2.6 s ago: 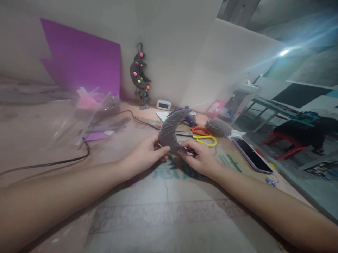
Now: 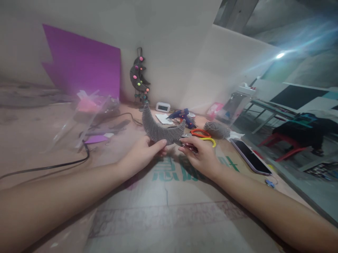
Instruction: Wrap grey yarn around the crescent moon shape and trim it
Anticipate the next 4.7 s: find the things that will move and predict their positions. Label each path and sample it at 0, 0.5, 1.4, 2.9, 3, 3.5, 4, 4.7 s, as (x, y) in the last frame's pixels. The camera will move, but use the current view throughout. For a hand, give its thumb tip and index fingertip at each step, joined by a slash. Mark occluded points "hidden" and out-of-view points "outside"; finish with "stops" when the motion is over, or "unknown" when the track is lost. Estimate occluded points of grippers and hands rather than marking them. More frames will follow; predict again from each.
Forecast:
left hand: (170, 141)/(167, 150) (169, 142)/(167, 152) (169, 142)/(167, 151) (166, 136)/(166, 145) (167, 137)/(166, 143) (168, 138)/(167, 147) (169, 139)/(168, 147) (163, 134)/(163, 142)
right hand: (180, 148)/(180, 143) (180, 148)/(179, 143) (180, 150)/(181, 142) (178, 156)/(178, 147) (179, 154)/(178, 146) (179, 151)/(177, 145) (179, 151)/(177, 146) (187, 144)/(188, 138)

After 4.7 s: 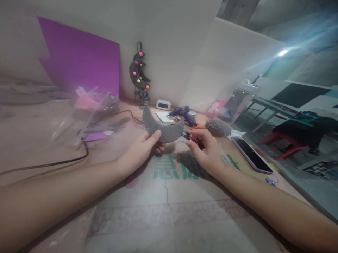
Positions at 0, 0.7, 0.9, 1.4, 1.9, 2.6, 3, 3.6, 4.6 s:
grey yarn-wrapped crescent moon: (161, 132) (159, 131) (160, 131) (159, 132) (160, 131) (163, 134) (166, 135) (172, 142) hidden
small thread snips: (192, 138) (186, 141) (186, 141) (186, 142) (188, 141) (187, 146) stops
left hand: (163, 131)/(163, 140) (157, 129)/(160, 136) (158, 129)/(161, 136) (158, 129)/(161, 136) (157, 130)/(162, 136) (169, 140)/(166, 143) (170, 144)/(171, 144) (171, 148)/(177, 146) unknown
right hand: (187, 142)/(189, 135) (181, 146)/(180, 139) (181, 146)/(181, 138) (181, 146)/(180, 139) (183, 146)/(182, 138) (182, 149)/(181, 140) (181, 151)/(180, 142) (181, 148)/(179, 140) (181, 148)/(180, 143)

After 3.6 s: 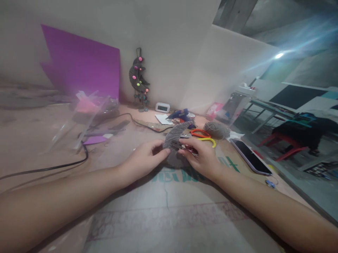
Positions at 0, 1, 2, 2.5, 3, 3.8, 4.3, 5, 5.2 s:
grey yarn-wrapped crescent moon: (172, 144) hidden (170, 148) (170, 149) (167, 161) (169, 161) (169, 162) stops
small thread snips: (186, 148) (186, 148) (190, 140) (190, 140) (186, 148) (190, 146) (185, 146) stops
right hand: (180, 151)/(179, 143) (181, 150)/(179, 145) (184, 144)/(185, 137) (185, 144)/(184, 138) (180, 153)/(178, 144) (184, 152)/(184, 141) (180, 151)/(178, 142) stops

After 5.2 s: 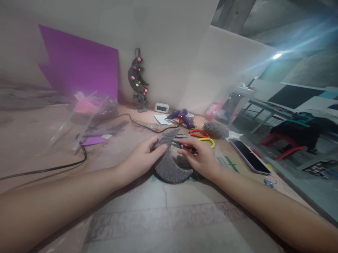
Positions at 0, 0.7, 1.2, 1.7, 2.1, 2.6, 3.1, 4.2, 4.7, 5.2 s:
grey yarn-wrapped crescent moon: (165, 163) (166, 164) (165, 164) (177, 162) (164, 150) (169, 155) (164, 144) (162, 140) stops
small thread snips: (184, 145) (184, 146) (186, 144) (186, 136) (182, 140) (183, 143) (180, 150) (178, 150) stops
left hand: (169, 145)/(172, 144) (169, 145)/(173, 142) (169, 144)/(173, 143) (166, 159)/(176, 161) (161, 143)/(164, 136) (169, 149)/(171, 142) (166, 138)/(163, 139) (163, 136)/(165, 140) stops
right hand: (179, 151)/(178, 143) (179, 150)/(178, 144) (181, 148)/(182, 140) (187, 134)/(187, 134) (182, 138)/(182, 138) (181, 145)/(180, 138) (176, 153)/(171, 144) (176, 154)/(172, 147) stops

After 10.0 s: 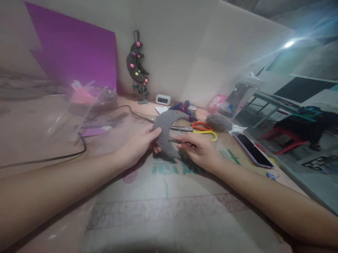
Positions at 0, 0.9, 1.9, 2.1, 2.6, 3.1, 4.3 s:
left hand: (165, 131)/(164, 134) (165, 131)/(169, 132) (167, 131)/(169, 134) (166, 131)/(169, 135) (164, 130)/(168, 132) (162, 126)/(166, 127) (163, 127)/(165, 130)
right hand: (179, 145)/(174, 140) (178, 148)/(175, 141) (178, 149)/(175, 144) (178, 148)/(175, 144) (179, 148)/(176, 140) (177, 151)/(174, 144) (180, 146)/(177, 137)

